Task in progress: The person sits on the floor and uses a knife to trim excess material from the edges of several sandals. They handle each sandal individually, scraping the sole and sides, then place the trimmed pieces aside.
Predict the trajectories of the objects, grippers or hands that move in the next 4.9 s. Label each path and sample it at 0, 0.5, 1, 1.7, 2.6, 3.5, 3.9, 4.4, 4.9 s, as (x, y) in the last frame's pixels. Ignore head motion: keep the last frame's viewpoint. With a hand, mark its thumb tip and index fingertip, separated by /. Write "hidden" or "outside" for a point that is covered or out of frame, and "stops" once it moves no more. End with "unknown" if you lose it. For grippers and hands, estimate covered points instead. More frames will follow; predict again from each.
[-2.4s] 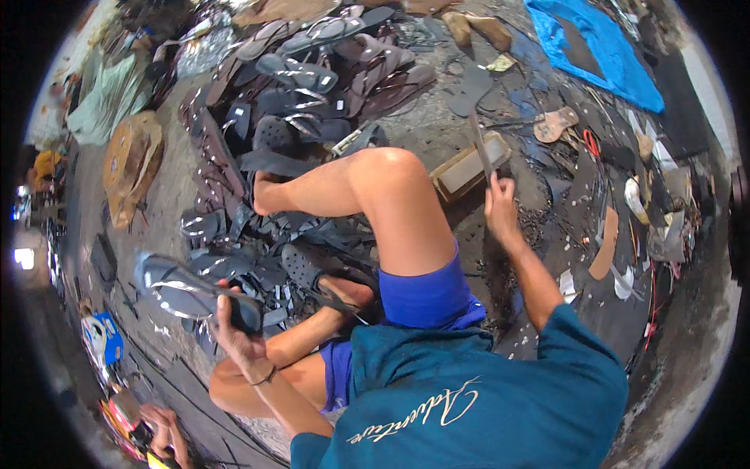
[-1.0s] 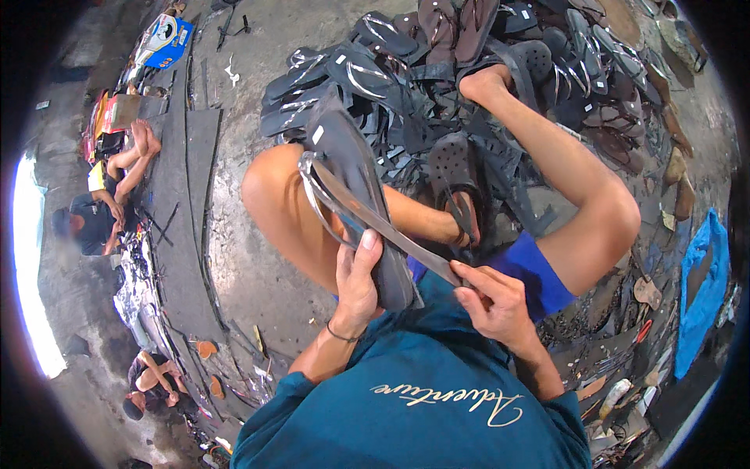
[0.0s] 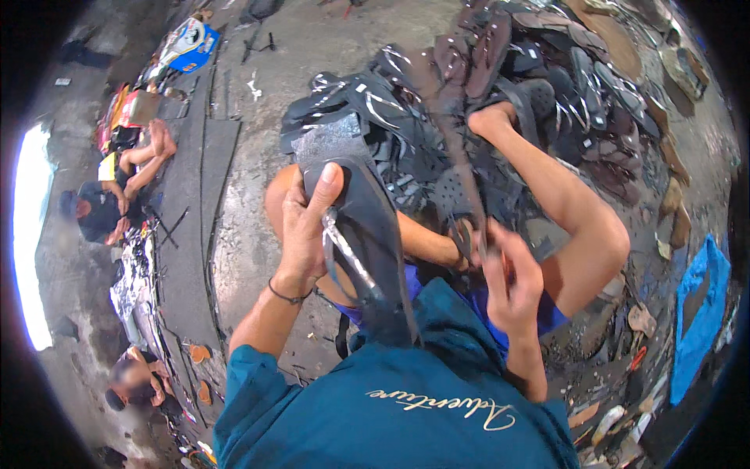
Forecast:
long knife with orange handle: (466, 182) (405, 271) (384, 130) (415, 313) (500, 151) (454, 265) (407, 222) (403, 254) (369, 202)
black flip-flop with silver straps: (361, 240) (368, 273) (390, 274) (371, 319) (400, 229) (379, 203) (380, 232) (373, 243) (366, 232)
left hand: (333, 170)/(340, 161) (340, 208)/(338, 186) (393, 233)/(378, 184) (391, 317)/(397, 299) (422, 283)/(402, 237) (378, 214)/(387, 206) (384, 257)/(396, 244) (364, 266)/(381, 263) (354, 249)/(386, 256)
right hand: (488, 255)/(489, 226) (459, 319)/(463, 297) (436, 192)/(434, 169) (487, 350)/(489, 324) (442, 242)/(443, 225) (495, 322)/(502, 302) (444, 271)/(450, 255) (453, 298)/(451, 276) (419, 243)/(418, 219)

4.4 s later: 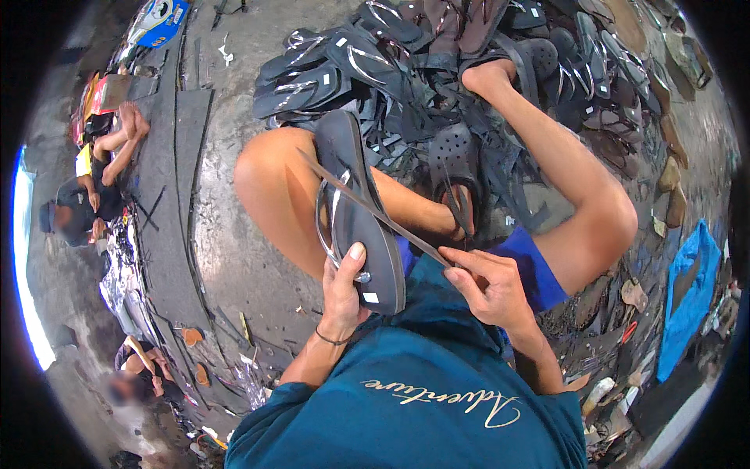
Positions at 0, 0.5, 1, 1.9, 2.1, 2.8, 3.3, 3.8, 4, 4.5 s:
long knife with orange handle: (393, 225) (353, 168) (327, 96) (389, 243) (393, 239) (343, 230) (420, 82) (449, 194) (453, 208) (404, 217)
black flip-flop with silver straps: (359, 213) (349, 203) (350, 211) (335, 267) (340, 276) (369, 292) (335, 189) (339, 129) (340, 144) (350, 192)
left hand: (350, 240)/(368, 235) (337, 224)/(374, 229) (348, 243)/(373, 238) (279, 188)/(319, 190) (297, 202)/(324, 190) (383, 267)/(391, 227) (419, 396)/(422, 342) (340, 111)/(384, 104) (358, 142)/(394, 130) (365, 209)/(384, 199)
right hand: (450, 274)/(447, 249) (411, 213)/(409, 185) (373, 134)/(373, 112) (448, 295)/(451, 272) (456, 283)/(464, 255) (464, 257)/(454, 223) (485, 209)/(453, 165) (476, 270)/(488, 248) (488, 274)/(501, 254) (454, 275)/(462, 252)

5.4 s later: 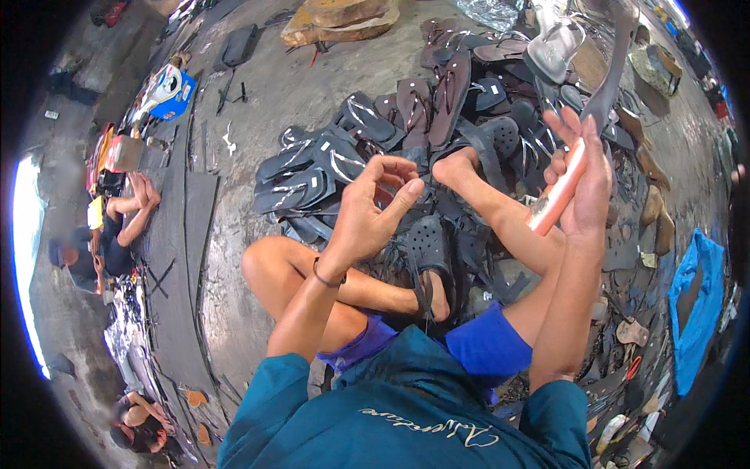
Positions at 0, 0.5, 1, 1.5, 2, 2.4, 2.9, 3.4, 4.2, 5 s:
long knife with orange handle: (598, 111) (447, 129) (433, 145) (414, 98) (353, 119) (382, 283) (363, 324) (337, 253) (369, 362) (380, 225)
black flip-flop with silver straps: (554, 49) (507, 51) stops
brown flip-flop: (414, 110) (414, 110) (414, 110) (415, 98) (322, 168) (307, 324) (326, 347) (320, 359) (333, 390) (318, 345)
left hand: (418, 182)/(412, 171) (184, 395)/(85, 349) (141, 358)/(89, 303) (369, 216)/(361, 203) (289, 127)/(290, 122) (247, 251)/(273, 240) (283, 285)/(284, 264) (289, 296)/(286, 259) (343, 369)/(344, 341) (335, 403)/(308, 331)
right hand: (594, 114)/(567, 118) (441, 164)/(447, 170) (434, 172)/(443, 175) (405, 113)/(425, 103) (368, 194)/(374, 167) (437, 344)/(439, 322) (419, 363)/(422, 343) (369, 266)/(360, 252) (451, 393)/(451, 371) (417, 335)/(397, 284)

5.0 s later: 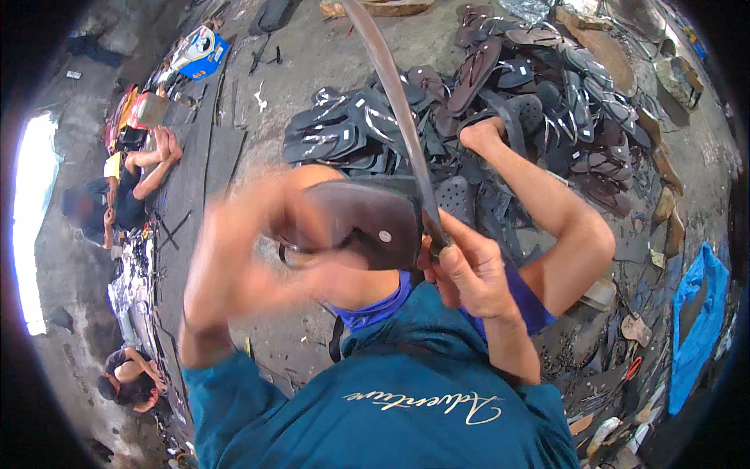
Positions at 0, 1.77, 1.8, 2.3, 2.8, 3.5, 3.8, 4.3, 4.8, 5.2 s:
long knife with orange handle: (412, 147) (391, 263) (387, 259) (351, 178) (390, 101) (390, 266) (369, 242) (335, 227) (333, 156) (425, 195)
brown flip-flop: (352, 225) (354, 236) (354, 237) (355, 229) (367, 251) (335, 280) (350, 297) (357, 304) (330, 212) (367, 172)
left hand: (354, 314)/(337, 232) (349, 270)/(363, 262) (352, 272)/(365, 263) (346, 255)/(373, 253) (374, 302)/(369, 269) (310, 216)/(325, 203) (337, 246)/(346, 225) (359, 256)/(364, 228) (392, 322)/(424, 280) (360, 155)/(387, 138)
right hand: (442, 254)/(423, 209) (440, 305)/(440, 285) (437, 302)/(437, 282) (388, 215)/(389, 195) (392, 150)/(392, 156) (434, 302)/(440, 279) (446, 286)/(449, 259) (409, 238)/(401, 217) (411, 230)/(403, 180) (455, 260)/(478, 237)

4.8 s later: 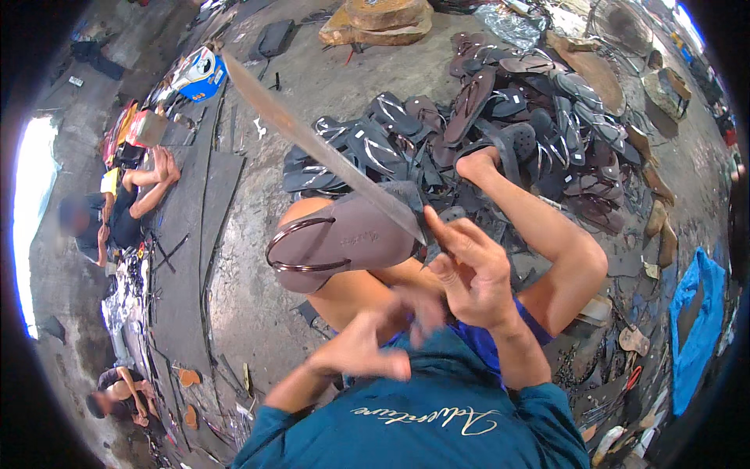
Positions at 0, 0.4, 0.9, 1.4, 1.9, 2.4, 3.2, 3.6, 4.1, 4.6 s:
long knife with orange handle: (357, 182) (438, 223) (497, 182) (466, 294) (449, 299) (405, 276) (477, 141) (479, 184) (538, 144) (538, 209)
brown flip-flop: (346, 237) (370, 200) (376, 226) (364, 222) (356, 232) (357, 249) (371, 270) (371, 265) (472, 126) (539, 67)
left hand: (415, 343)/(439, 304) (381, 182)/(406, 168) (409, 234)/(419, 217) (374, 199)/(397, 194) (378, 223)/(395, 216) (375, 258)/(386, 255) (388, 287)/(398, 288) (395, 276)/(401, 272) (433, 150)/(443, 162) (478, 126)/(451, 124)
right hand: (429, 256)/(426, 208) (465, 285)/(487, 263) (505, 279)/(505, 256) (486, 349)/(498, 330) (486, 349)/(496, 327) (448, 323)/(452, 302) (475, 159)/(442, 170) (456, 222)/(424, 245) (525, 156)/(511, 170) (519, 231)/(521, 230)

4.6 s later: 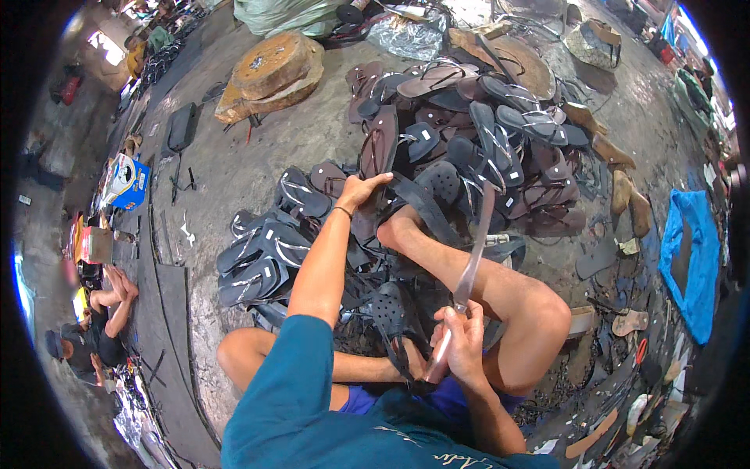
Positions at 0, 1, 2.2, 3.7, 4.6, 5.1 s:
long knife with orange handle: (471, 270) (378, 409) (330, 275) (290, 400) (363, 443) (292, 438)
brown flip-flop: (377, 150) (273, 381) (327, 406) (256, 453) outside outside
left hand: (388, 177)/(361, 180) (291, 373)/(296, 359) (347, 409)/(326, 370) (239, 403)/(236, 371) (303, 459)/(297, 421) outside/(337, 439)
right hand: (452, 307)/(458, 297) (438, 439)/(432, 426) (340, 350)/(352, 332) (352, 433)/(343, 415) (434, 457)/(425, 440) (375, 460)/(367, 443)

